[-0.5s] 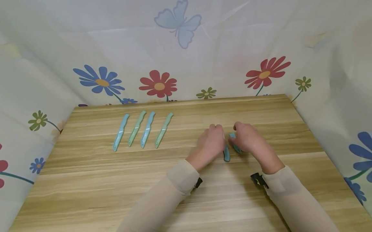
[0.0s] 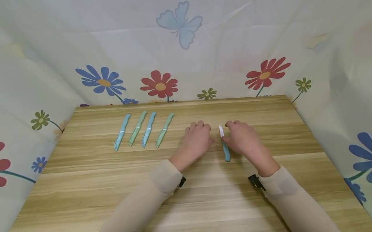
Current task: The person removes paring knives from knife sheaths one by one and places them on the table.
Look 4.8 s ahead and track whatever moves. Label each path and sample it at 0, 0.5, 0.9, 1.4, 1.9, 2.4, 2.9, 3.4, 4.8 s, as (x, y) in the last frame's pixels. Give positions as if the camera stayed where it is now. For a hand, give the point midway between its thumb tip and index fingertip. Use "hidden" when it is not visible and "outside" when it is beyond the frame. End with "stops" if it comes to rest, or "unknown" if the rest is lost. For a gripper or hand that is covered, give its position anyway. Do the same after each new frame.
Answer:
green paring knife in sheath: (165, 130) (165, 130) (165, 130) (165, 130) (165, 130) (165, 132) (169, 132) (174, 130) (179, 122)
left hand: (207, 134) (188, 129) (176, 123) (169, 115) (167, 114) (167, 114) (166, 113) (165, 115) (168, 111)
right hand: (220, 131) (208, 134) (196, 136) (186, 137) (186, 138) (185, 138) (180, 139) (175, 143) (185, 135)

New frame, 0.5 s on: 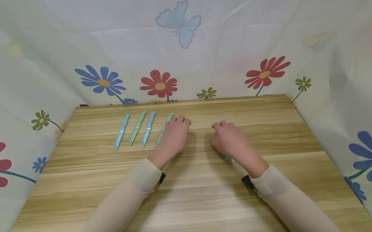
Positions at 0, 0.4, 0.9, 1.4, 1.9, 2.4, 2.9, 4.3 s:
green paring knife in sheath: (164, 129) (164, 129) (164, 129) (164, 129) (165, 131) (169, 132) (174, 130) (179, 122)
left hand: (188, 128) (176, 123) (169, 115) (167, 113) (167, 114) (165, 113) (164, 115) (168, 111)
right hand: (208, 133) (195, 135) (186, 136) (185, 138) (185, 138) (179, 138) (175, 143) (184, 135)

